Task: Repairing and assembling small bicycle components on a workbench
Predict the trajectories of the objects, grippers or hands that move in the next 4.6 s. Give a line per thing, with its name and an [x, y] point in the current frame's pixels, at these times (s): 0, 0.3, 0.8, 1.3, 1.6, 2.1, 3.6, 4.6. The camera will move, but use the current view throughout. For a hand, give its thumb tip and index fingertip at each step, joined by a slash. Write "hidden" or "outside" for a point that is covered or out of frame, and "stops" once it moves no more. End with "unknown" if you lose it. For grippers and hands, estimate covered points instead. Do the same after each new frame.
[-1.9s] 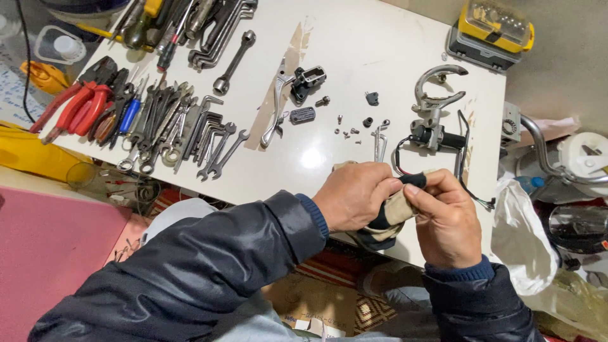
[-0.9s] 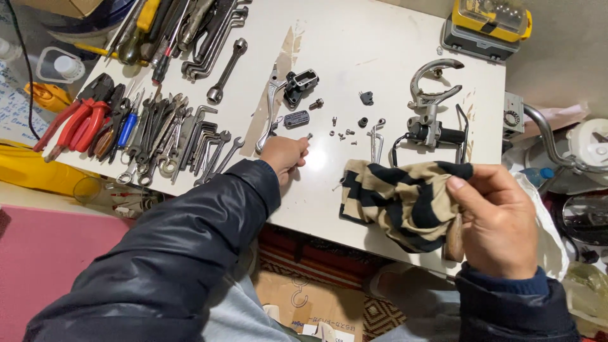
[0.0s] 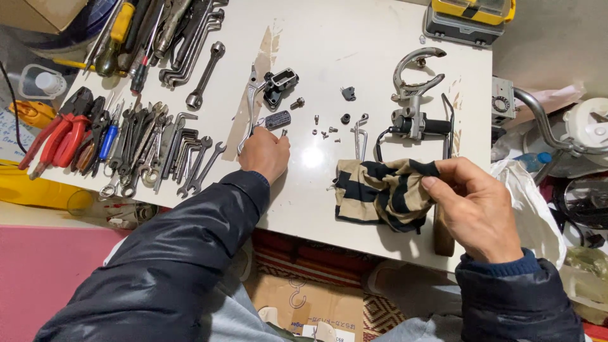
black and beige striped cloth: [385, 194] [382, 194] [371, 193] [373, 191] [375, 191] [387, 187] [386, 217] [386, 206]
short dark metal bolt: [333, 129] [333, 129] [333, 129] hidden hidden hidden hidden [389, 174]
left hand: [282, 138]/[274, 144] [293, 133]/[281, 133] [323, 136]/[323, 129] [327, 132]/[328, 127] [330, 131]/[329, 127] [348, 122]/[343, 115] [393, 181]/[391, 179] [383, 178]/[382, 180]
right hand: [427, 181]/[427, 172] [414, 194]/[412, 182] [398, 201]/[384, 194] [396, 200]/[387, 193] [401, 196]/[391, 191] [426, 176]/[420, 168] [394, 191]/[400, 185] [399, 186]/[403, 176]

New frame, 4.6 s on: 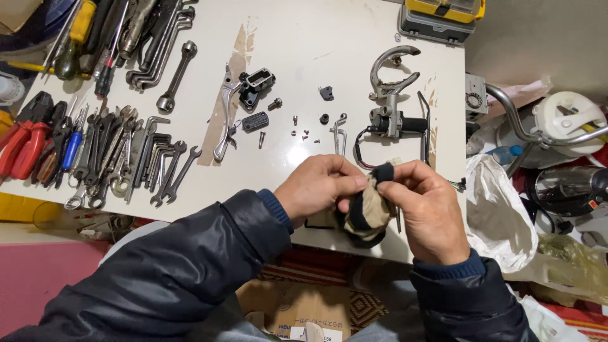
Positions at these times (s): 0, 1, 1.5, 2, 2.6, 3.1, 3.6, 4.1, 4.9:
black and beige striped cloth: [367, 209] [360, 199] [358, 205] [359, 216] [358, 216] [355, 204] [355, 224] [348, 222] [343, 204]
short dark metal bolt: [369, 177] [359, 166] hidden hidden hidden hidden hidden hidden hidden
left hand: [363, 181]/[362, 182] [351, 161]/[353, 162] [359, 178]/[360, 176] [361, 180]/[360, 182] [361, 183]/[358, 190] [354, 188]/[351, 200] [355, 194]/[349, 199] [346, 200]/[343, 210] [251, 139]/[256, 144]
right hand: [378, 188]/[382, 178] [377, 179]/[377, 167] [368, 186]/[371, 175] [371, 189]/[374, 179] [372, 199]/[375, 194] [368, 200]/[367, 201] [371, 202]/[377, 199] [356, 209]/[364, 212] [379, 186]/[388, 178]

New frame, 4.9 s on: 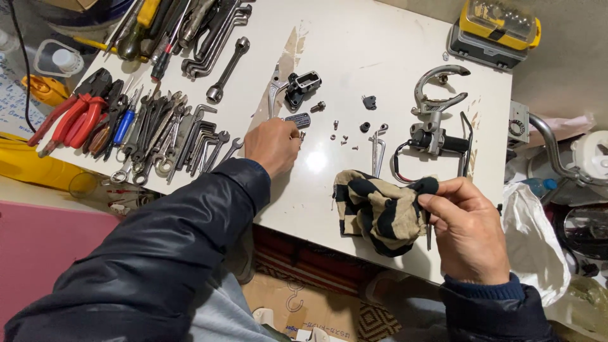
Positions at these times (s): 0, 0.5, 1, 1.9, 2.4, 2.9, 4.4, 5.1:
black and beige striped cloth: [382, 211] [406, 211] [458, 207] [462, 204] [453, 196] [424, 199] [410, 234] [410, 235]
left hand: [292, 137]/[295, 142] [288, 139]/[284, 142] [299, 135]/[296, 138] [331, 120]/[328, 122] [373, 115]/[375, 119] [423, 181]/[429, 171] [427, 196]/[424, 196] [426, 196]/[420, 204]
right hand: [421, 199]/[433, 192] [464, 195]/[475, 189] [530, 195]/[548, 189] [525, 195]/[544, 186] [500, 192]/[514, 185] [437, 187]/[439, 177] [430, 208]/[437, 208] [431, 213]/[441, 214]

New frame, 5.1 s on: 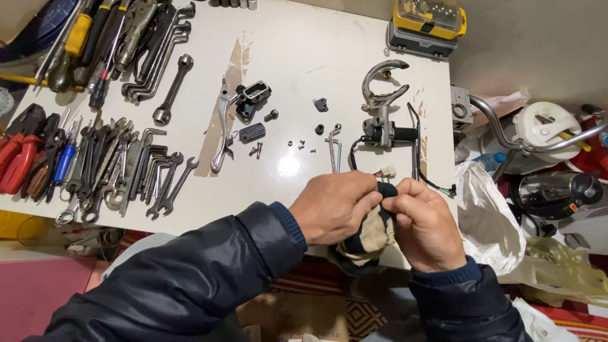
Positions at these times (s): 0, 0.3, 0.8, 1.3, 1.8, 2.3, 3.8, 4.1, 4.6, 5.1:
black and beige striped cloth: [369, 231] [364, 223] [366, 230] [367, 228] [367, 226] [367, 226] [363, 229] [364, 228] [363, 227] [368, 216]
left hand: [376, 192]/[373, 200] [370, 196]/[370, 211] [374, 196]/[371, 195] [377, 189]/[366, 204] [374, 191]/[365, 203] [377, 193]/[370, 199] [376, 188]/[360, 206] [376, 187]/[359, 206] [377, 185]/[359, 203] [378, 182]/[371, 190]
right hand: [387, 207]/[395, 206] [381, 207]/[382, 202] [383, 203]/[390, 202] [385, 203]/[391, 201] [384, 199]/[389, 198] [387, 199]/[393, 194] [380, 205]/[376, 191] [380, 204]/[374, 193] [382, 200]/[378, 190] [390, 193]/[389, 180]

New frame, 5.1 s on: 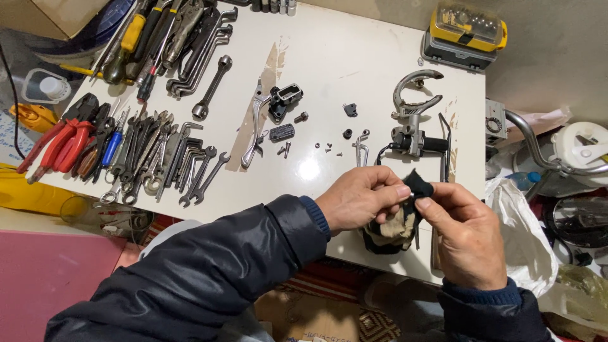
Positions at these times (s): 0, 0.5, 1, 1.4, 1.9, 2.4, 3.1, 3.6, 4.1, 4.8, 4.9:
left hand: [408, 190]/[401, 197] [406, 194]/[400, 208] [405, 193]/[394, 212] [407, 198]/[400, 210] [401, 197]/[395, 210] [399, 182]/[397, 203] [402, 189]/[404, 203] [405, 188]/[403, 205] [408, 186]/[405, 200] [401, 184]/[394, 183] [401, 184]/[394, 175]
right hand: [421, 202]/[420, 188] [414, 201]/[415, 193] [409, 206]/[409, 200] [413, 205]/[416, 204] [413, 209]/[411, 204] [424, 198]/[430, 192] [422, 195]/[428, 186] [412, 194]/[417, 186] stops

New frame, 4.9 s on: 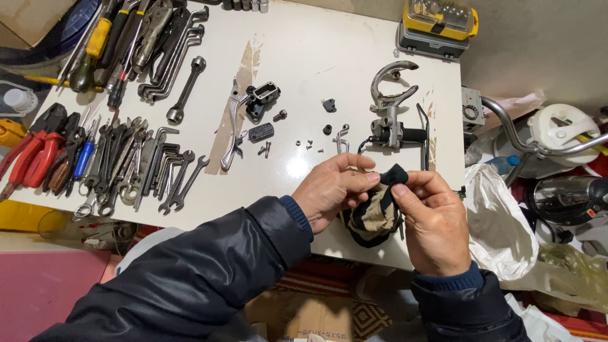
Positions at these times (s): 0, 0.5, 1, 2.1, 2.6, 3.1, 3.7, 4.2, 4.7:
black and beige striped cloth: [375, 211] [376, 201] [366, 207] [369, 234] [373, 213] [371, 202] [351, 215] [360, 203] [371, 199]
left hand: [378, 176]/[372, 168] [365, 162]/[367, 161] [376, 175]/[375, 178] [379, 193]/[379, 197] [293, 155]/[285, 161] [252, 157]/[255, 160] [265, 151]/[258, 148] [302, 148]/[302, 144] [279, 104]/[282, 109]
right hand: [390, 185]/[396, 176] [392, 185]/[398, 177] [379, 190]/[380, 183] [388, 207]/[392, 201] [412, 196]/[420, 191] [392, 204]/[391, 199] [369, 201]/[380, 191] [393, 176]/[391, 170] [429, 176]/[430, 164]

